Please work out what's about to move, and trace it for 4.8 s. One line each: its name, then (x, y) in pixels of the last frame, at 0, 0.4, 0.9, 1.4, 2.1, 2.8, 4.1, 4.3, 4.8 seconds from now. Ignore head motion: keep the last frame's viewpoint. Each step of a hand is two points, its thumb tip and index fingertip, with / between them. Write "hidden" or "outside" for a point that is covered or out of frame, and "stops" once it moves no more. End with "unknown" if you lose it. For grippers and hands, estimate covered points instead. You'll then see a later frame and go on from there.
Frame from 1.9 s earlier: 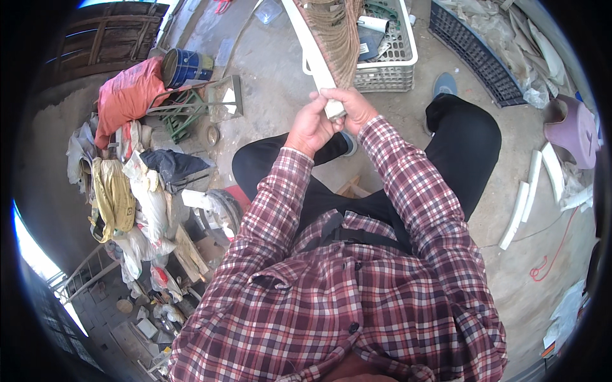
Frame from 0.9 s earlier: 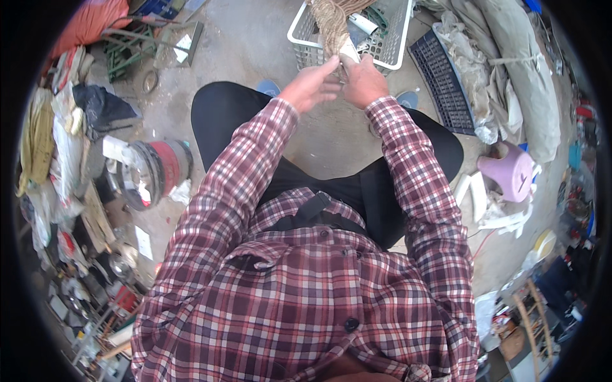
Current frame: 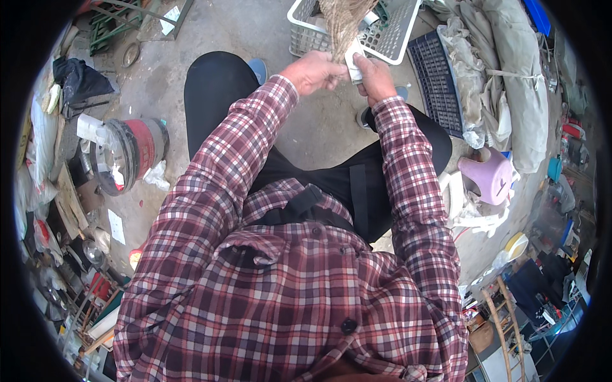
long white metal rail: (354, 53) (351, 36) (353, 43) (348, 35) (351, 37) (348, 34) outside outside (334, 4)
bundle of brown rope netting: (344, 17) (348, 19) (361, 8) outside (350, 4) (351, 5) (363, 8) (363, 13) (365, 16)
left hand: (353, 82)/(352, 81) (341, 83)/(343, 84) (342, 60)/(344, 60) (375, 86)/(370, 72) (342, 32)/(341, 38) (338, 38)/(340, 44) (348, 41)/(321, 24) (354, 38)/(329, 16) (345, 53)/(340, 46)
right hand: (357, 53)/(354, 65) (360, 48)/(355, 58) (366, 48)/(357, 63) (392, 38)/(389, 31) (362, 56)/(365, 65) (359, 56)/(357, 63) (361, 61)/(356, 61) stops

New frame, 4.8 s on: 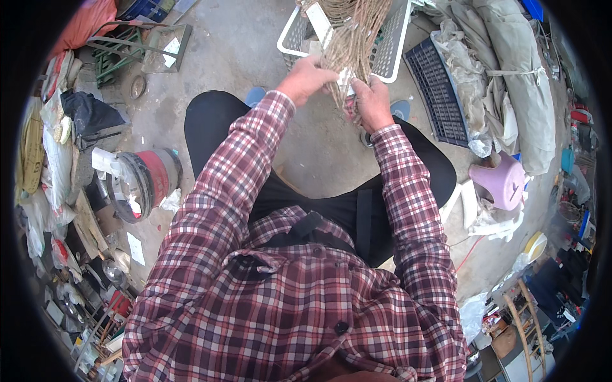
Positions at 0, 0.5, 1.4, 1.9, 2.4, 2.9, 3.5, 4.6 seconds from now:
bundle of brown rope netting: (356, 33) (363, 38) (374, 71) (414, 42) outside outside outside outside
left hand: (340, 76)/(335, 69) (352, 104)/(342, 101) (357, 133)/(355, 118) (383, 68)/(371, 65) (402, 66)/(397, 57) (412, 67)/(408, 52) (445, 104)/(447, 99) (322, 23)/(317, 28)
right hand: (354, 83)/(352, 79) (358, 80)/(350, 77) (355, 101)/(356, 92) (416, 89)/(411, 80) (359, 86)/(376, 64) (441, 54)/(399, 42) (478, 46)/(468, 36) (345, 96)/(342, 98)

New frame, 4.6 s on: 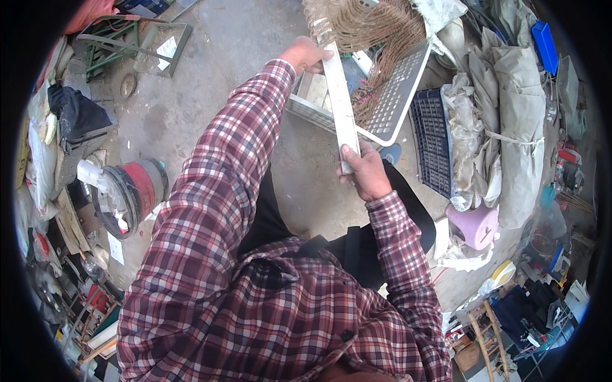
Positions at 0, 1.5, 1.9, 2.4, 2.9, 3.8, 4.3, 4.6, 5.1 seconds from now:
long white metal rail: (335, 76) (333, 55) (329, 61) (326, 46) (338, 56) (327, 68) (333, 69) stops
bundle of brown rope netting: (368, 27) (386, 64) (395, 67) (386, 26) (381, 30) (381, 30) (381, 31) (383, 28) (386, 38)
left hand: (334, 53)/(327, 57) (346, 158)/(338, 157) (356, 192)/(345, 188) (354, 96)/(339, 79) (329, 87)/(318, 79) (336, 84)/(331, 83) (341, 112)/(339, 113) (344, 110)/(340, 115) (345, 107)/(345, 114)
right hand: (343, 145)/(339, 142) (367, 113)/(342, 113) (363, 118)/(359, 106) (401, 70)/(406, 73) (347, 131)/(343, 113) (370, 158)/(363, 154) (339, 49)/(335, 58) (341, 52)/(348, 57) (342, 60)/(346, 66)

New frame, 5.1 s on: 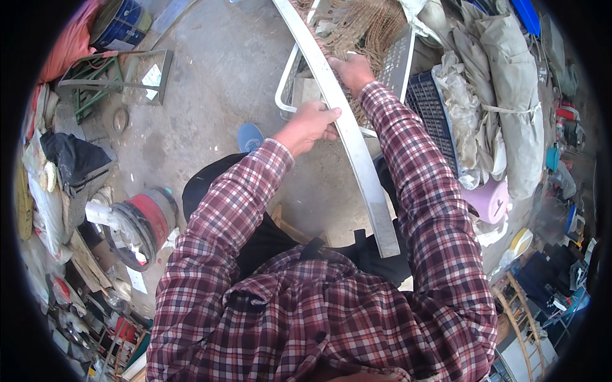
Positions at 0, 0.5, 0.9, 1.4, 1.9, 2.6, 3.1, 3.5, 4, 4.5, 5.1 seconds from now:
long white metal rail: (323, 74) (315, 74) (309, 75) (307, 72) (322, 81) (378, 56) (373, 51) (376, 54) (378, 50) (387, 63) (306, 66)
bundle of brown rope netting: (368, 31) (361, 34) (358, 28) (360, 25) (355, 26) (355, 26) (348, 5) (351, 10) (335, 32) (375, 56) (368, 66)
left hand: (340, 107)/(342, 114) (331, 101)/(335, 110) (325, 101)/(330, 111) (326, 102)/(331, 111) (333, 86)/(327, 94) (353, 51)/(366, 62) (340, 28)/(356, 32) (347, 34)/(356, 41) (375, 58)/(381, 67) (419, 131)/(423, 143) (342, 128)/(340, 123)
right hand: (329, 59)/(334, 65) (323, 65)/(321, 72) (312, 58)/(319, 65) (308, 49)/(309, 53) (374, 99)/(373, 98) (456, 168)/(442, 162) (471, 197)/(456, 176) (465, 205)/(461, 178) (461, 179)/(456, 160) (447, 155)/(444, 137) (347, 178)/(364, 156)

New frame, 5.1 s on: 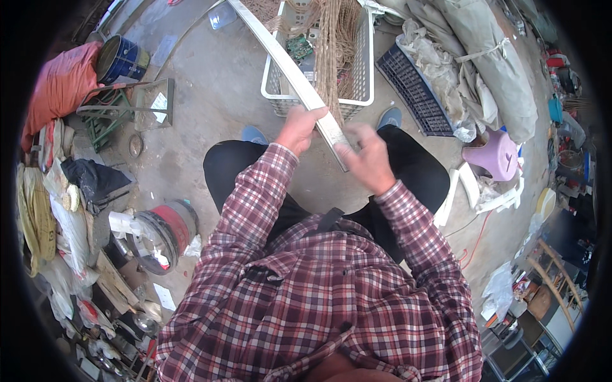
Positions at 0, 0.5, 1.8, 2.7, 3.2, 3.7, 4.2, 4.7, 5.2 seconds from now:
long white metal rail: (285, 65) (280, 66) (305, 66) (328, 39) (362, 52) (317, 50) (302, 51) stops
bundle of brown rope netting: (331, 48) (326, 36) (360, 54) (325, 17) (328, 23) stops
left hand: (325, 107)/(325, 105) (314, 111)/(316, 107) (323, 84)/(331, 93) (396, 95)/(380, 91) (371, 85)/(371, 91) (315, 48)/(317, 54) (277, 33)/(267, 45) (280, 33)/(268, 43) (272, 35)/(268, 38)
right hand: (338, 146)/(349, 125) (298, 74)/(298, 82) (400, 142)/(399, 137) (350, 61)/(353, 50) (448, 108)/(441, 109) (425, 126)/(431, 122) (417, 131)/(427, 123) (412, 129)/(424, 124) (417, 132)/(419, 122)

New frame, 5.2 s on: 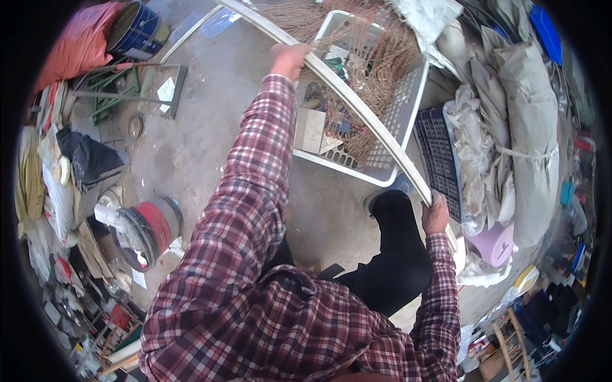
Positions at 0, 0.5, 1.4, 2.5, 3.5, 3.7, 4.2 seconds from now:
long white metal rail: (332, 80) (326, 79) (335, 72) (329, 84) (405, 98) (400, 91) (394, 89)
bundle of brown rope netting: (378, 57) (381, 61) (381, 61) (381, 61) (365, 54) (359, 96) (363, 96)
left hand: (309, 50)/(303, 50) (300, 52)/(296, 51) (331, 65)/(331, 63) (299, 60)/(301, 60) (304, 62)/(305, 64) (315, 75)/(314, 80) (341, 79)/(342, 84)
right hand: (427, 203)/(433, 193) (441, 207)/(444, 195) (403, 137)/(401, 124) (448, 183)/(432, 193) (503, 153)/(496, 148) (494, 142)/(486, 139) (493, 142)/(486, 139)

